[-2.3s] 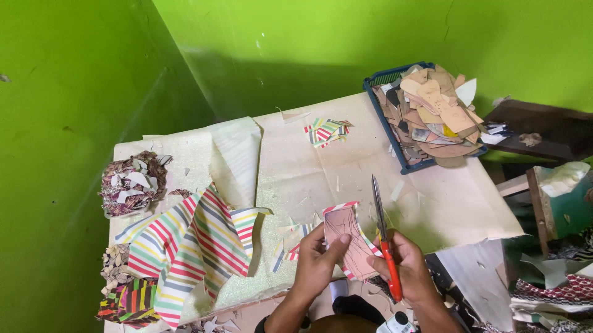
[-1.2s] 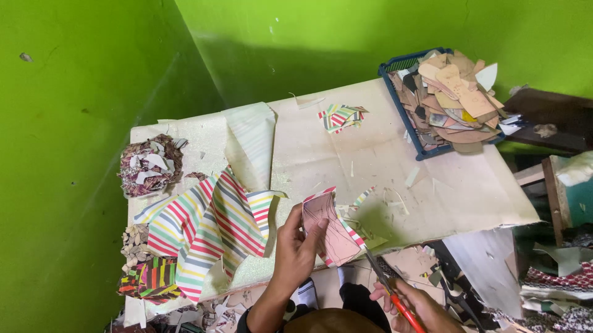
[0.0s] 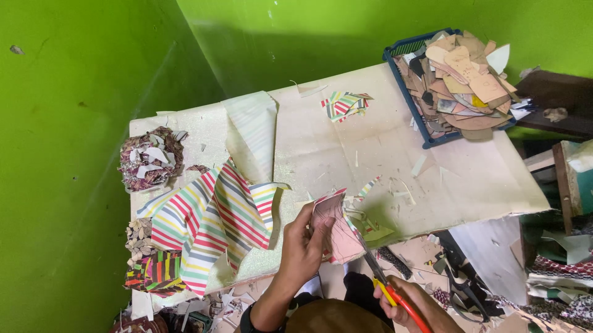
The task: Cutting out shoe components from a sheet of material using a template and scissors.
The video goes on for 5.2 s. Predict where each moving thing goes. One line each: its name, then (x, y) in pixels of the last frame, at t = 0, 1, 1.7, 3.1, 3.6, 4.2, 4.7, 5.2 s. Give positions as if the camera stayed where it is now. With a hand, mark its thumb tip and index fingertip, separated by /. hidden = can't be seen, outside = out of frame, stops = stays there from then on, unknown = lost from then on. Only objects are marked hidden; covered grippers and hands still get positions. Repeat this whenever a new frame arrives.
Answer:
scissors with red and yellow handles: (379, 276) (368, 268) (393, 260) (397, 206) (411, 206) (405, 198) (398, 206) (409, 215)
pink template with striped fabric piece: (337, 228) (329, 227) (320, 228) (354, 254) (347, 231) (336, 202) (337, 194) (359, 175)
left hand: (329, 219)/(331, 208) (320, 218)/(322, 208) (316, 220)/(316, 209) (353, 251)/(353, 220) (330, 233)/(324, 221) (333, 226)/(332, 198) (347, 194)/(349, 193) (369, 174)/(364, 188)
right hand: (389, 279)/(381, 294) (390, 305)/(367, 296) (403, 293)/(377, 266) (368, 230)/(374, 212) (381, 226)/(391, 212) (370, 208)/(379, 204) (368, 213)/(378, 212) (409, 240)/(401, 220)

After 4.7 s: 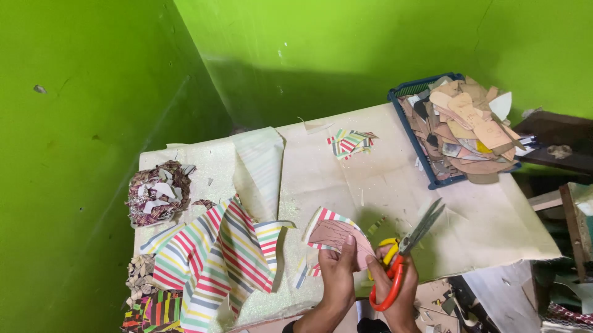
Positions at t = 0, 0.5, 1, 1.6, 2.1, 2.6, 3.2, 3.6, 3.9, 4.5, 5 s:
scissors with red and yellow handles: (402, 252) (413, 257) (441, 245) (454, 253) (457, 259) (466, 264) (460, 267) (452, 268) (480, 258) (472, 242) (457, 253)
pink template with striped fabric piece: (339, 237) (362, 217) (413, 212) (426, 229) (433, 234) (439, 242) (434, 245) (431, 249) (427, 251) (432, 256) (431, 256)
left hand: (350, 238)/(352, 236) (372, 217)/(367, 230) (425, 210)/(424, 214) (438, 227)/(434, 229) (445, 232)/(439, 230) (451, 241)/(448, 237) (446, 249)/(447, 248) (442, 252)/(439, 245) (439, 256)/(436, 250) (444, 257)/(445, 254) (426, 248)/(424, 244)
right hand: (371, 257)/(382, 257) (414, 284)/(404, 262) (449, 268)/(430, 257) (471, 280)/(445, 266) (471, 284)/(458, 279) (480, 292)/(461, 277) (471, 301)/(460, 279) (467, 266)/(450, 281) (476, 288)/(461, 263) (454, 267)/(458, 259) (459, 273)/(454, 262)

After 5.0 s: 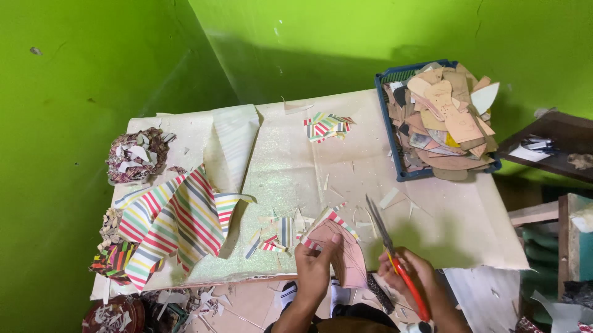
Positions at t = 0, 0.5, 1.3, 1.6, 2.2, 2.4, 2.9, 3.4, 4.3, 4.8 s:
scissors with red and yellow handles: (390, 251) (393, 280) (383, 268) (382, 267) (383, 266) (382, 265) (379, 261) (379, 260) (379, 252) (375, 250)
left hand: (337, 237)/(339, 233) (339, 233)/(343, 237) (348, 232)/(353, 235) (346, 232)/(348, 243) (348, 232)/(352, 234) (347, 231)/(350, 230) (345, 229)/(348, 230) (344, 228)/(348, 231) (348, 230)/(353, 230) (345, 229)/(349, 224)
right hand: (386, 271)/(387, 259) (408, 277)/(394, 287) (395, 295)/(378, 285) (381, 292)/(383, 291) (393, 276)/(379, 276) (387, 301)/(380, 286) (398, 291)/(376, 277) (388, 257)/(389, 285) (391, 294)/(384, 268) (386, 289)/(374, 264)

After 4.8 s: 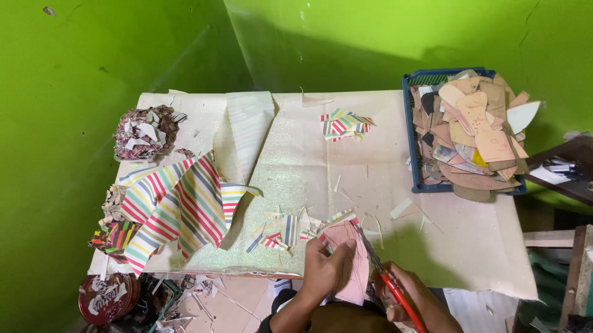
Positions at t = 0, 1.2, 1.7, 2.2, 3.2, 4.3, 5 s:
scissors with red and yellow handles: (380, 267) (378, 267) (380, 270) (392, 282) (386, 259) (392, 285) (325, 285)
pink template with striped fabric piece: (349, 256) (349, 260) (351, 263) (343, 260) (360, 274) (329, 263) (269, 271)
left hand: (351, 242)/(356, 236) (351, 244)/(358, 237) (354, 249)/(360, 247) (343, 244)/(347, 247) (358, 250)/(362, 245) (326, 235)/(331, 233) (271, 242)/(275, 238)
right hand: (388, 312)/(375, 280) (387, 319)/(375, 283) (386, 317)/(383, 287) (416, 319)/(386, 293) (369, 277)/(377, 268) (398, 306)/(396, 296) (328, 311)/(322, 289)

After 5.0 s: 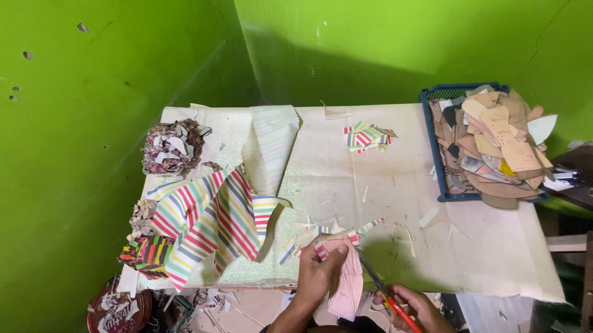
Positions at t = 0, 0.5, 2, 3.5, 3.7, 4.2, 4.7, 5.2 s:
scissors with red and yellow handles: (382, 290) (353, 287) (327, 296) (355, 265) (358, 263) (407, 262) (478, 234) (472, 216)
pink template with striped fabric piece: (345, 276) (308, 284) (284, 306) (311, 310) (318, 310) (362, 301) (408, 254) (412, 224)
left hand: (343, 247)/(346, 243) (311, 255)/(314, 249) (291, 275)/(294, 274) (327, 295)/(328, 286) (337, 297)/(334, 291) (383, 290)/(377, 287) (356, 226)/(371, 239) (434, 239)/(429, 225)
right hand: (390, 315)/(379, 294) (363, 297)/(353, 296) (330, 304)/(329, 311) (347, 285)/(351, 269) (348, 285)/(356, 267) (393, 285)/(399, 271) (453, 251)/(464, 241) (449, 227)/(465, 219)

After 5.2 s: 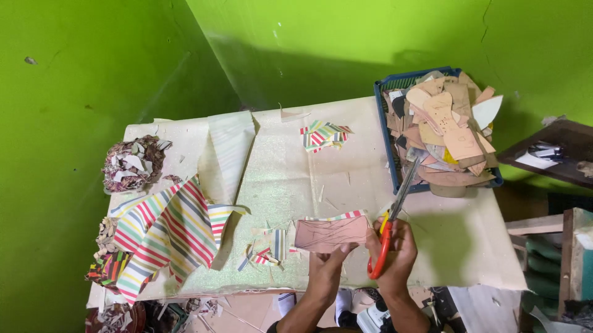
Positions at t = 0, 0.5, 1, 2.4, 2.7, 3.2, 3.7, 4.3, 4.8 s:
scissors with red and yellow handles: (389, 219) (389, 221) (378, 261) (364, 263) (363, 262) (365, 263) (365, 262) (367, 261) (367, 258)
pink template with striped fabric piece: (331, 232) (330, 234) (315, 228) (309, 240) (309, 240) (310, 239) (308, 239) (312, 241) (315, 241)
left hand: (347, 247)/(349, 232) (351, 233)/(344, 225) (336, 224)/(332, 218) (327, 234)/(319, 228) (328, 235)/(320, 229) (329, 235)/(324, 233) (327, 237)/(321, 233) (332, 240)/(328, 236) (337, 240)/(333, 237)
right hand: (368, 232)/(382, 223) (374, 236)/(385, 227) (378, 286)/(370, 258) (361, 287)/(360, 264) (360, 289)/(360, 266) (363, 290)/(363, 276) (366, 282)/(365, 273) (369, 287)/(365, 271) (372, 298)/(365, 266)

